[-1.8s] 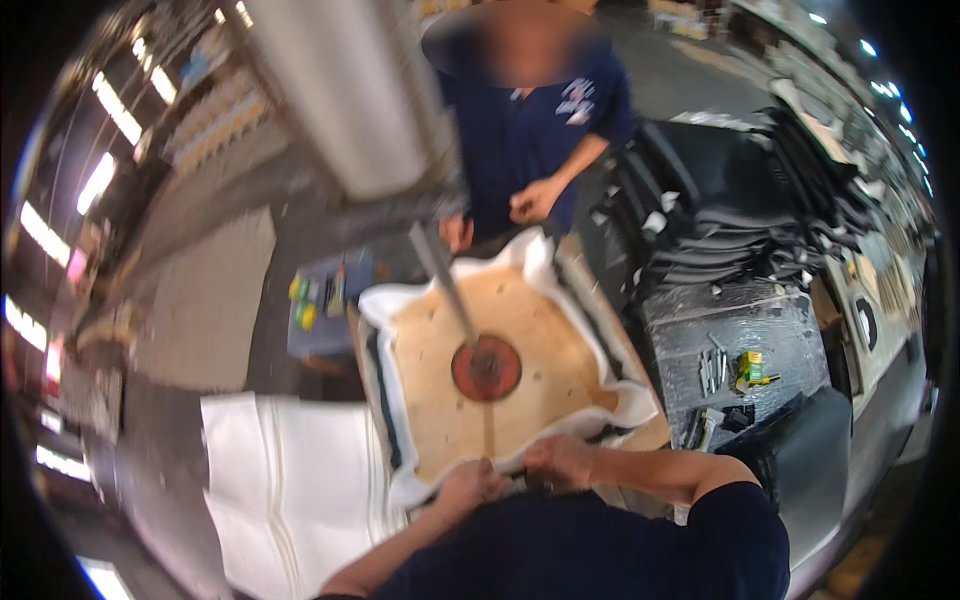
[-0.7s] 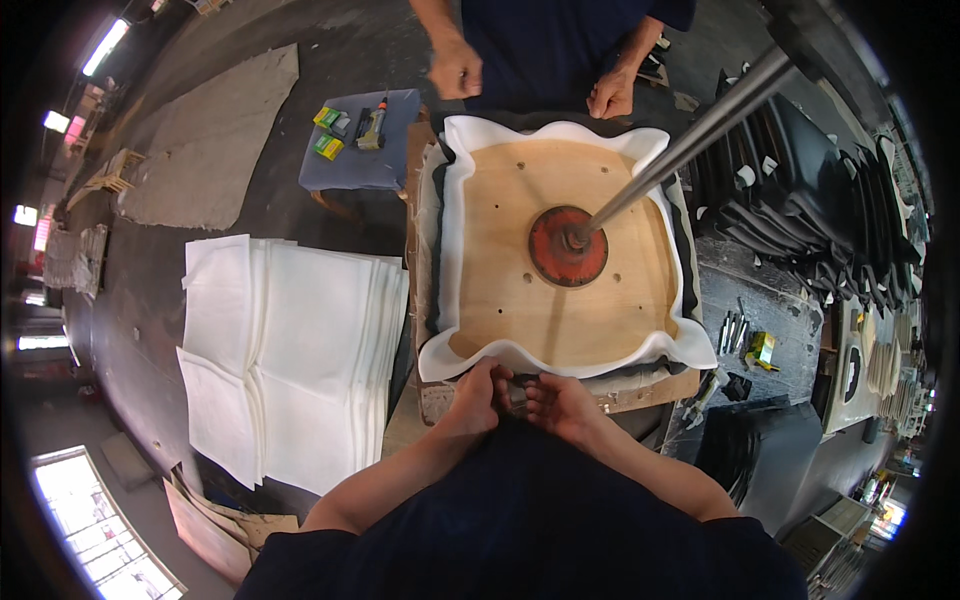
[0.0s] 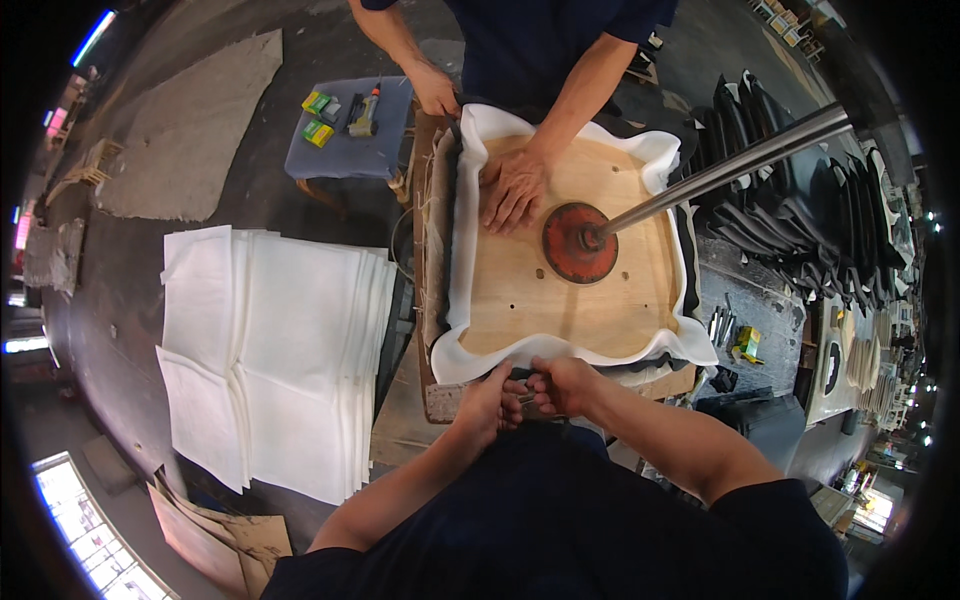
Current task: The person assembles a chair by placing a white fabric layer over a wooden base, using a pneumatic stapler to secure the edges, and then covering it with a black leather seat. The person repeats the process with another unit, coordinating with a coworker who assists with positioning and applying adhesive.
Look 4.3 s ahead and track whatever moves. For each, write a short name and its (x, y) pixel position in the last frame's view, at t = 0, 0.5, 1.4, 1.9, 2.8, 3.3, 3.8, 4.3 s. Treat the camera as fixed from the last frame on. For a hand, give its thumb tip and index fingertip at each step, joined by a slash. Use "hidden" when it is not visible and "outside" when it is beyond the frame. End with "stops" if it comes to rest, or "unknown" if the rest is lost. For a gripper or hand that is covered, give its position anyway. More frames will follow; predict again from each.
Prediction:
left hand: (509, 360)/(520, 391) (515, 352)/(521, 379) (514, 360)/(517, 392) (511, 362)/(511, 391) (505, 361)/(515, 374) (549, 353)/(558, 360) (550, 347)/(562, 364) (570, 346)/(579, 365)
right hand: (530, 355)/(530, 382) (528, 355)/(533, 384) (529, 357)/(526, 390) (528, 359)/(529, 393) (583, 348)/(568, 367) (577, 353)/(569, 366) (574, 351)/(565, 367) (587, 331)/(581, 362)

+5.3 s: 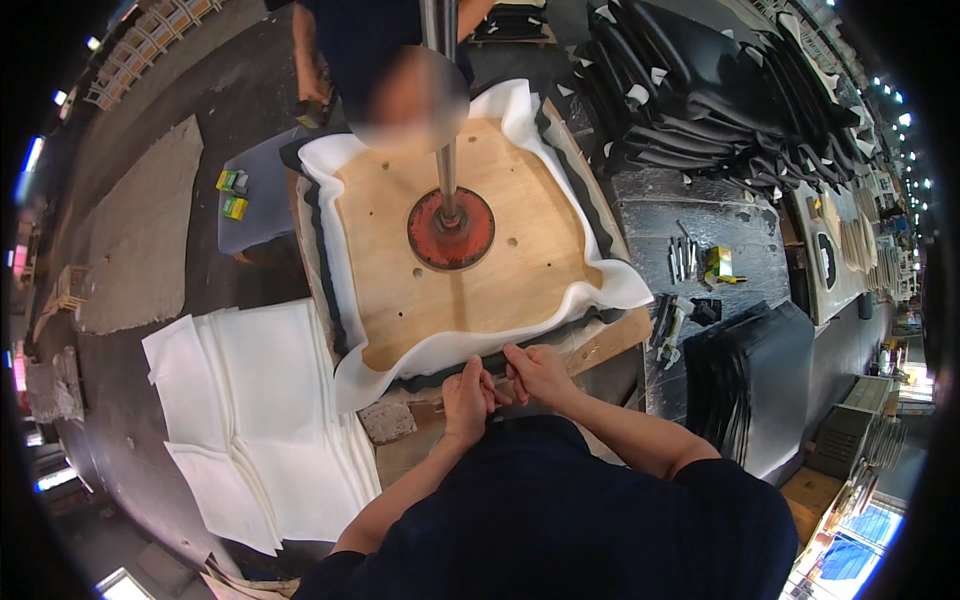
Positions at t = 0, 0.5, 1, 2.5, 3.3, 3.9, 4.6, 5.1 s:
left hand: (471, 353)/(489, 386) (474, 349)/(495, 373) (511, 351)/(532, 362) (541, 316)/(559, 343) (552, 335)/(556, 354) (491, 345)/(481, 342) (473, 361)/(463, 347) (520, 345)/(514, 327)
right hand: (506, 342)/(510, 376) (578, 304)/(565, 336) (565, 311)/(560, 330) (559, 307)/(573, 337) (562, 318)/(574, 338) (522, 333)/(526, 325) (515, 326)/(523, 319) (542, 316)/(545, 303)

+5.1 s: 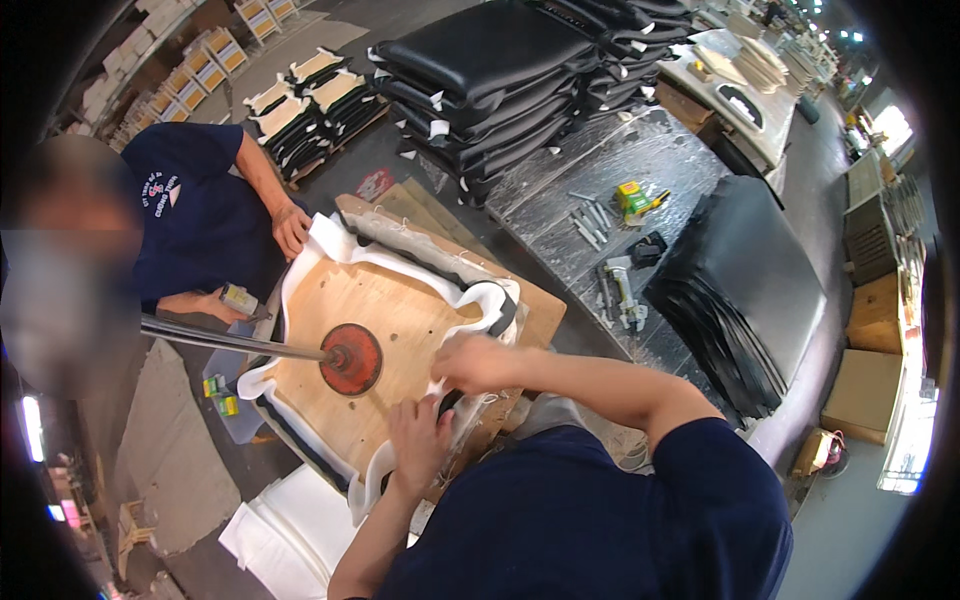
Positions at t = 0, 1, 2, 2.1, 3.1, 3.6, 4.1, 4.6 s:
silver pneumatic stapler: (619, 289) (614, 282) (539, 412) (536, 414) (561, 389) (503, 460) (546, 451) (482, 456)
wooden seat with white padding and black leather cover: (367, 357) (385, 334) (367, 370) (367, 370) (367, 370) (367, 370) (365, 374) (375, 359)
left hand: (452, 414)/(437, 404) (475, 398)/(470, 397) (501, 426)/(538, 422) (503, 430)/(537, 427) (568, 455)/(541, 403) (530, 471)/(520, 441) (467, 470)/(451, 451) (435, 457)/(422, 452)
right hand: (447, 385)/(444, 375) (613, 293)/(625, 284) (562, 380)/(547, 389) (560, 380)/(541, 394) (612, 314)/(566, 319) (549, 410)/(535, 402) (555, 446)/(560, 399) (483, 467)/(484, 437)

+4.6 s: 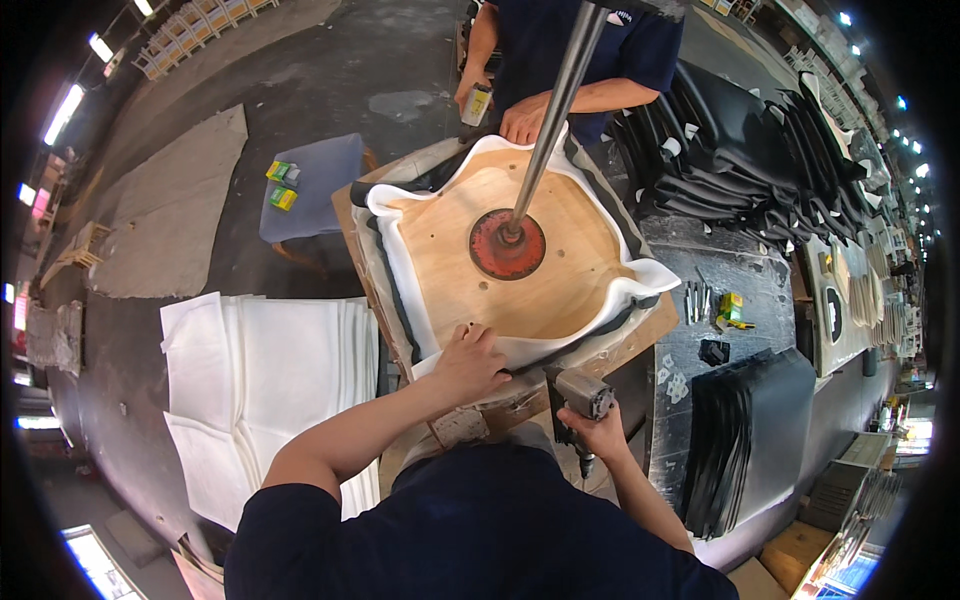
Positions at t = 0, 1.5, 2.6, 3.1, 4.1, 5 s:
silver pneumatic stapler: (578, 402) (550, 368) (555, 367) (548, 368) (631, 396) (636, 314)
left hand: (506, 379)/(493, 366) (508, 361)/(498, 359) (511, 357)/(507, 352) (511, 357)/(505, 354) (591, 344)/(592, 328) (597, 316)/(587, 316)
right hand: (556, 414)/(566, 390) (525, 376)/(535, 381) (530, 379)/(541, 377) (525, 377)/(537, 375) (610, 398)/(626, 376) (620, 318)/(626, 323)

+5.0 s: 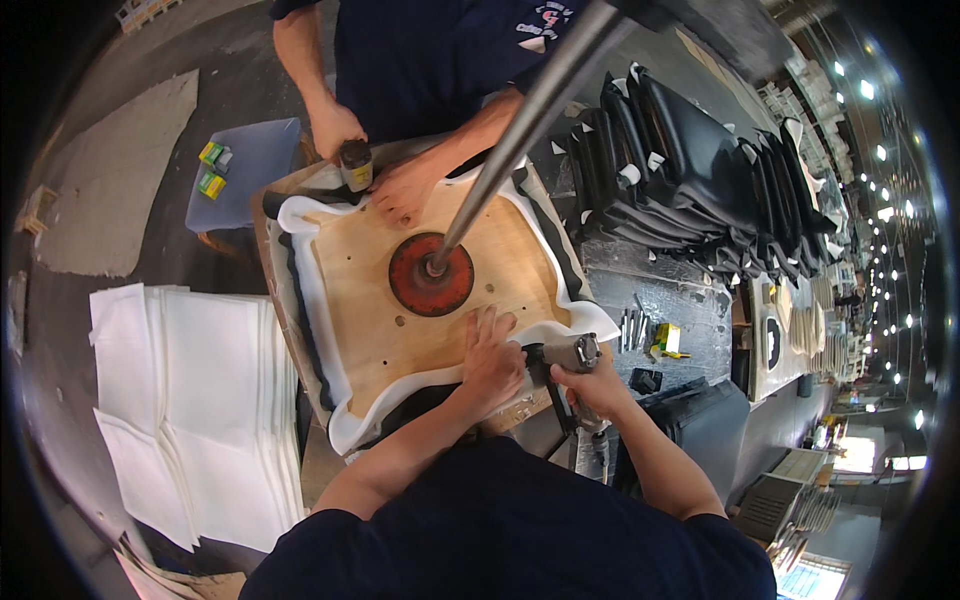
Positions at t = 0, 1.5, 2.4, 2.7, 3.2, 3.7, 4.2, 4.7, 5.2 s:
silver pneumatic stapler: (567, 360) (553, 347) (555, 366) (553, 361) (550, 354) (548, 369) (546, 357) (541, 369) (547, 360)
left hand: (525, 356)/(514, 355) (509, 374)/(492, 361) (513, 364)/(505, 363) (514, 362)/(506, 363) (506, 378)/(490, 369) (508, 367)/(497, 366) (508, 371)/(496, 365) (503, 370)/(495, 370) (503, 375)/(487, 371)
right hand: (550, 364)/(556, 368) (531, 356)/(540, 356) (536, 377)/(546, 376) (534, 375)/(544, 371) (528, 368)/(541, 362) (528, 383)/(540, 381) (524, 372)/(538, 367) (524, 385)/(535, 378) (524, 376)/(533, 371)

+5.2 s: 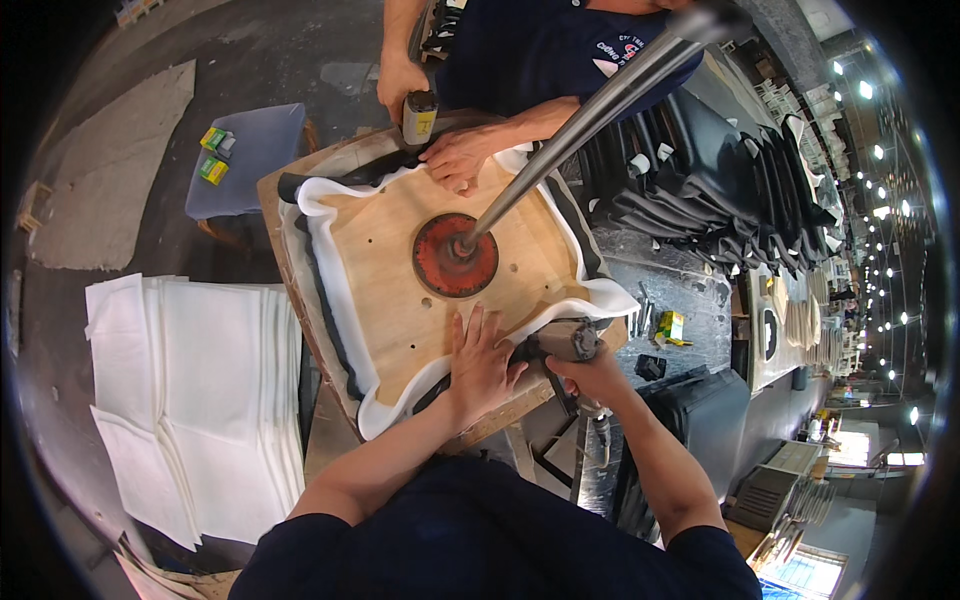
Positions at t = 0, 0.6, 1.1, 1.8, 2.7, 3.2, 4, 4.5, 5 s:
silver pneumatic stapler: (567, 345) (553, 352) (552, 367) (547, 369) (542, 380) (532, 370) (527, 373) (519, 384) (515, 388)
left hand: (523, 361)/(507, 357) (516, 360)/(509, 356) (509, 363)/(501, 363) (502, 370)/(489, 360) (493, 373)/(483, 360) (493, 370)/(486, 361) (482, 369)/(477, 364) (475, 368)/(473, 367) (475, 383)/(453, 321)
right hand: (546, 361)/(553, 356) (530, 370)/(546, 362) (532, 380)/(538, 371) (526, 383)/(532, 373) (520, 393)/(523, 379) (508, 384)/(516, 374) (502, 385)/(512, 378) (497, 394)/(506, 384) (493, 396)/(502, 396)

